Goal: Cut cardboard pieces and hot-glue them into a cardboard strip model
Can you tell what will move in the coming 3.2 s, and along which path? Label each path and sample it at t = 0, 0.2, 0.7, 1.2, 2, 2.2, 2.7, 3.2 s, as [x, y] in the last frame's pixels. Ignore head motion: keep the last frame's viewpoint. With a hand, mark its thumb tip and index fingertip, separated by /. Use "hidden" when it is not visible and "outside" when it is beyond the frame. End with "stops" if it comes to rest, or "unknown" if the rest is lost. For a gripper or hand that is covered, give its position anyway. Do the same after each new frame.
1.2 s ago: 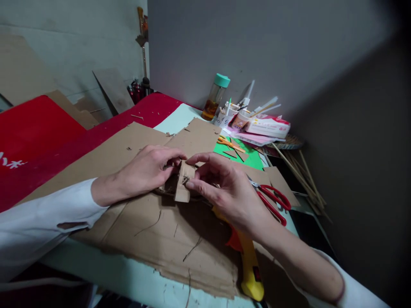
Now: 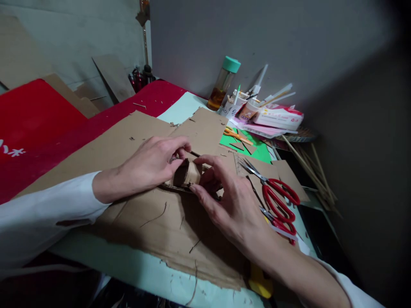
cardboard boat model: [181, 181] [182, 180] [181, 181] [183, 180] [186, 175] [186, 165] [203, 155] [250, 186]
small curved cardboard strip: [188, 174] [189, 174] [190, 176] [191, 175] [189, 168] [190, 156] [203, 146] [258, 172]
left hand: [182, 157]/[191, 153] [184, 157]/[191, 156] [182, 158]/[193, 160] [182, 160]/[193, 164] [178, 159]/[172, 165] [179, 148]/[172, 154] [197, 142]/[187, 149] [247, 169]/[230, 171]
right hand: [196, 188]/[192, 165] [197, 190]/[192, 167] [197, 189]/[192, 169] [200, 190]/[191, 162] [270, 178]/[260, 173] [277, 179]/[264, 173] [273, 176]/[267, 164] [292, 172]/[273, 180]

